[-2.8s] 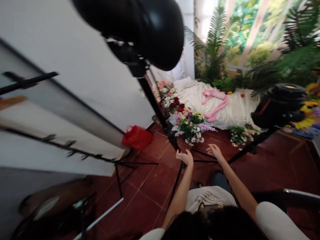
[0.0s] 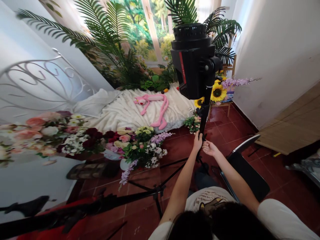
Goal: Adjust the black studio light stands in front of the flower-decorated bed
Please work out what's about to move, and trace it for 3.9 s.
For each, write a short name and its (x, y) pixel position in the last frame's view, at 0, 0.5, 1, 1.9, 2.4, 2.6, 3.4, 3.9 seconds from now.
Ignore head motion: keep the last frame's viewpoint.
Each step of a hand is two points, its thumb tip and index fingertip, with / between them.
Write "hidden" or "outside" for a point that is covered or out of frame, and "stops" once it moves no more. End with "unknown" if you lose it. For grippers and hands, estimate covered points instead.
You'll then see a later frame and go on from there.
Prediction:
black light stand with red-striped LED head: (206, 110) (205, 112) (204, 119) stops
black light stand with dome reflector lamp: (62, 216) (62, 216) (62, 216) outside outside outside outside outside
left hand: (201, 133)/(201, 131) (201, 133)/(201, 130) (186, 162)/(188, 163) (92, 222)/(76, 219) (95, 211)/(87, 206) (98, 208)/(88, 206) (92, 212)/(90, 204) (90, 214)/(92, 204)
right hand: (204, 140)/(208, 143) (204, 139)/(206, 145) (203, 143)/(200, 148) (98, 189)/(102, 189) (100, 194)/(97, 195) (105, 193)/(101, 193) outside/(1, 235) (91, 196)/(85, 195)

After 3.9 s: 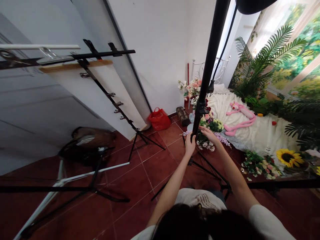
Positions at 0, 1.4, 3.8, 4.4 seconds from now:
black light stand with dome reflector lamp: (204, 90) (196, 121) stops
left hand: (194, 135)/(194, 132) (198, 151)/(194, 148) (273, 186)/(274, 179) (225, 164)/(223, 165)
right hand: (201, 130)/(198, 127) (216, 152)/(215, 152) (285, 184)/(295, 182) (281, 193)/(283, 199)

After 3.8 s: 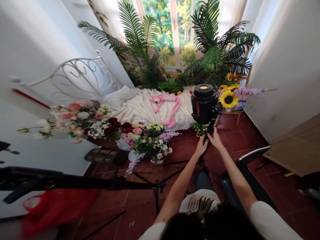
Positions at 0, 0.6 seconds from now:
left hand: (208, 140)/(206, 134) (175, 162)/(176, 161)
right hand: (208, 134)/(211, 127) (212, 140)/(216, 141)

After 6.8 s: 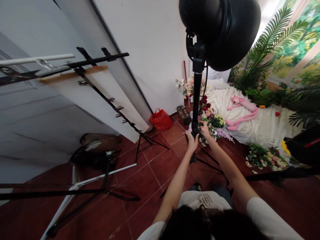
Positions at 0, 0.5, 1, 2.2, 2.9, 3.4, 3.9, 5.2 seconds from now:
black light stand with red-striped LED head: (295, 173) (295, 173) (295, 173) (312, 172) outside outside outside (290, 171)
black light stand with dome reflector lamp: (197, 100) (195, 103) (196, 123) (196, 123) (196, 123) (196, 123) (196, 123) (195, 101)
left hand: (198, 134)/(194, 130) (196, 146)/(194, 142) (254, 171)/(252, 173) (277, 169)/(278, 170) (279, 174)/(279, 171) (279, 174)/(280, 172) (280, 175)/(281, 172) (193, 141)/(191, 137)

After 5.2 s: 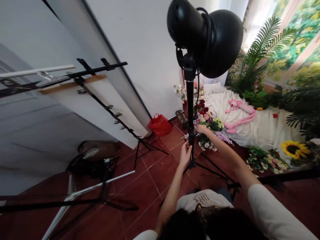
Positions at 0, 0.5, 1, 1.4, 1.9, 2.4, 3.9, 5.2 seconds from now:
black light stand with red-striped LED head: (295, 176) (295, 176) (295, 176) (295, 176) (295, 176) (295, 176) outside outside
black light stand with dome reflector lamp: (190, 107) (191, 106) (190, 105) (191, 94) (191, 92) (191, 94) (205, 133) (205, 133)
left hand: (191, 146)/(189, 142) (193, 142)/(190, 137) (193, 141)/(191, 136) (192, 139)/(191, 134) (192, 138)/(190, 134) (192, 138)/(191, 134) (279, 177)/(277, 173) (281, 181)/(280, 173)

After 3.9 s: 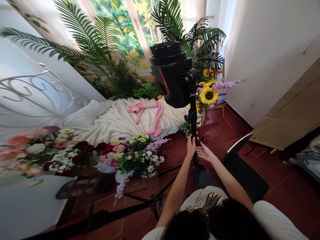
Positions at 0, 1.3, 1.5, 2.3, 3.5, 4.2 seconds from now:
black light stand with red-striped LED head: (193, 113) (187, 116) (186, 127) (187, 129) (161, 170) (161, 170)
black light stand with dome reflector lamp: (75, 225) (75, 225) (75, 225) (75, 225) (75, 225) outside
left hand: (194, 138)/(193, 135) (196, 139)/(193, 134) (196, 141)/(193, 135) (193, 138)/(195, 138) (130, 208)/(138, 200) (83, 228)/(78, 222)
right hand: (201, 143)/(197, 148) (190, 125)/(192, 115) (191, 135)/(193, 126) (199, 147)/(200, 143) (141, 169)/(145, 169) (71, 220)/(91, 210)

